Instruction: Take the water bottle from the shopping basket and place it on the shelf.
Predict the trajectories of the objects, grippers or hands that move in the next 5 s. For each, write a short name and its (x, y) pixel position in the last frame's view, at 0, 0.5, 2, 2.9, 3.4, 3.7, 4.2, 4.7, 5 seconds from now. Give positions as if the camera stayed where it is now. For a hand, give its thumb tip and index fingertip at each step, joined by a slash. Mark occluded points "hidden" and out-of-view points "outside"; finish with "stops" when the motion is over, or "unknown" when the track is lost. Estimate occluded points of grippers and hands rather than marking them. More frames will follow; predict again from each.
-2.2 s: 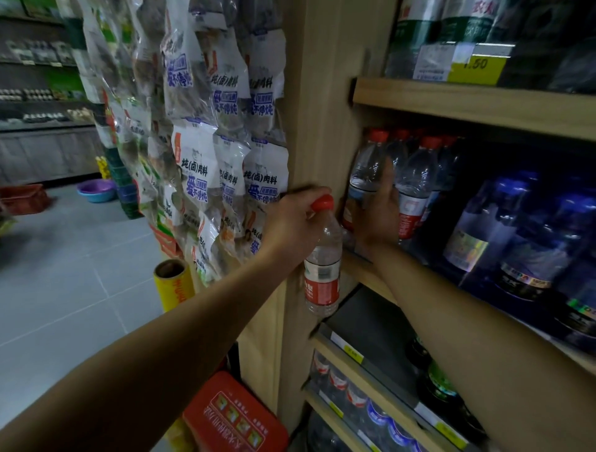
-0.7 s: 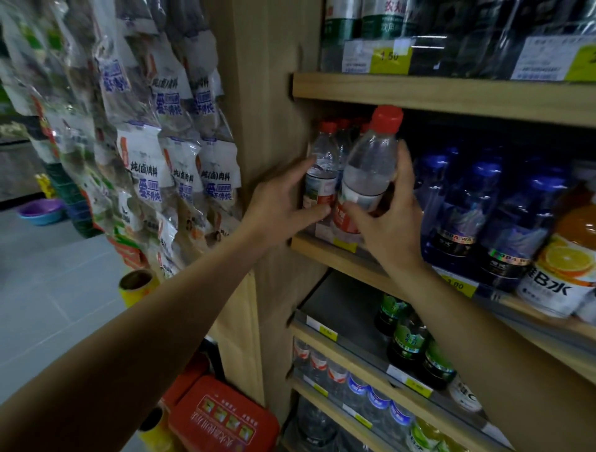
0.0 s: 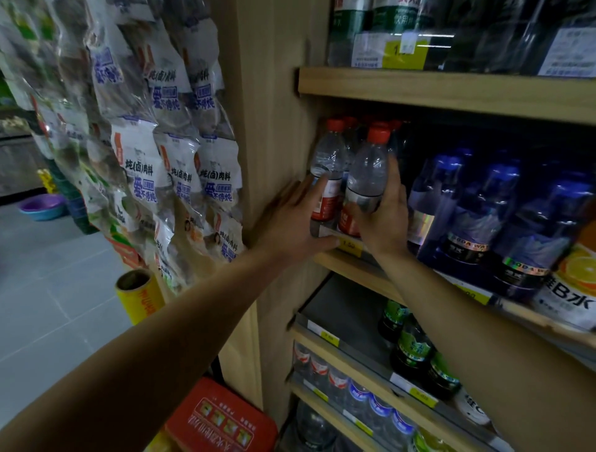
left hand: (339, 240)/(322, 172) (335, 238)/(315, 171) outside outside outside outside outside outside outside
right hand: (352, 199)/(395, 153) (341, 202)/(380, 160) outside outside outside outside outside outside outside

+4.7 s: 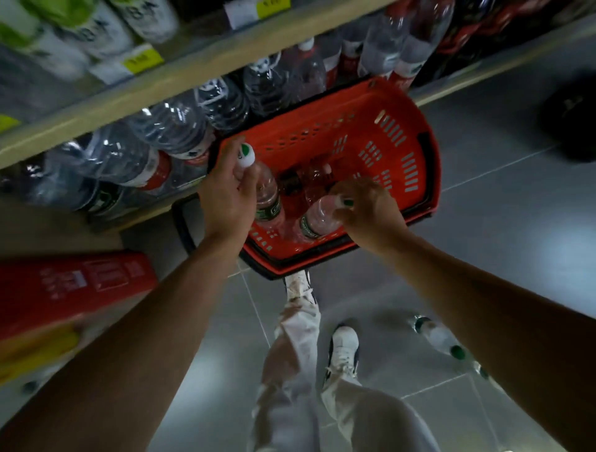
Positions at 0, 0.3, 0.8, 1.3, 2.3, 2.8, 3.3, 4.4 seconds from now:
green-label water bottle with white cap: (317, 219) (283, 269) hidden hidden hidden hidden hidden hidden
left hand: (255, 163)/(240, 139) (104, 229)/(69, 183) unknown
right hand: (336, 208)/(331, 193) (305, 224)/(299, 185) unknown

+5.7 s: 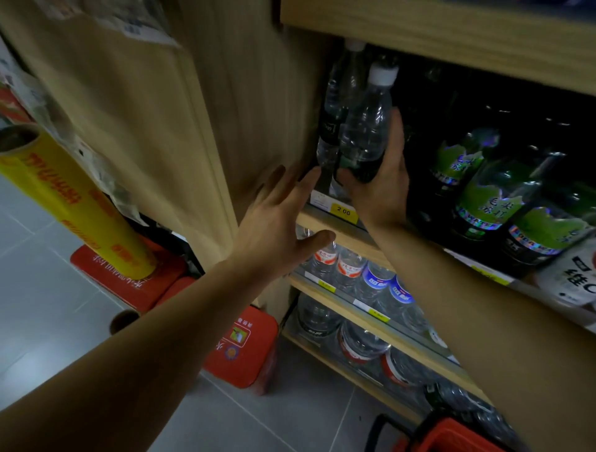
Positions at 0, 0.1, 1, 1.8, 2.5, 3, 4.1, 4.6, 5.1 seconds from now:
green-label water bottle with white cap: (363, 135) (360, 134) (325, 110) stops
left hand: (332, 231)/(311, 167) (329, 232)/(310, 167) (327, 221)/(311, 167) (372, 427)/(360, 319) outside outside unknown
right hand: (341, 171)/(395, 114) (340, 173)/(394, 115) (321, 159)/(352, 99) (383, 385)/(421, 310) outside outside outside unknown

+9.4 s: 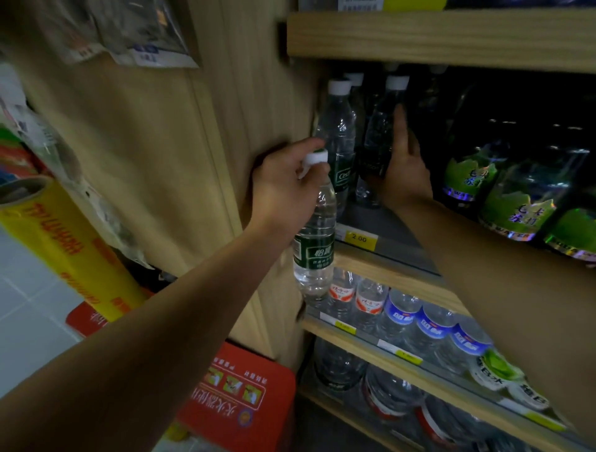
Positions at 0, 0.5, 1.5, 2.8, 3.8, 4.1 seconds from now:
green-label water bottle with white cap: (382, 144) (409, 85) (409, 85) (409, 85) hidden hidden
green-label water bottle with white cap: (315, 231) (321, 225) (380, 163) (377, 153) (375, 181) (375, 181)
left hand: (324, 167)/(322, 142) (328, 154)/(321, 132) (364, 219)/(338, 164) (351, 220)/(324, 160) outside outside
right hand: (364, 173)/(401, 106) (317, 256)/(344, 177) (371, 212)/(405, 139) (366, 193)/(395, 126) outside outside

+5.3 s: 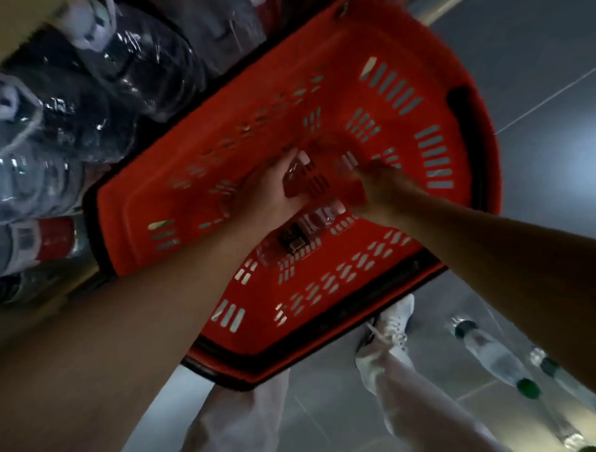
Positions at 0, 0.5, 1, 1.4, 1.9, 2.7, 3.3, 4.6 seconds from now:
green-label water bottle with white cap: (298, 235) (294, 233) (291, 231) (314, 223) (310, 405) hidden hidden hidden
green-label water bottle with white cap: (261, 185) (262, 186) (264, 187) (266, 245) (171, 395) hidden hidden hidden

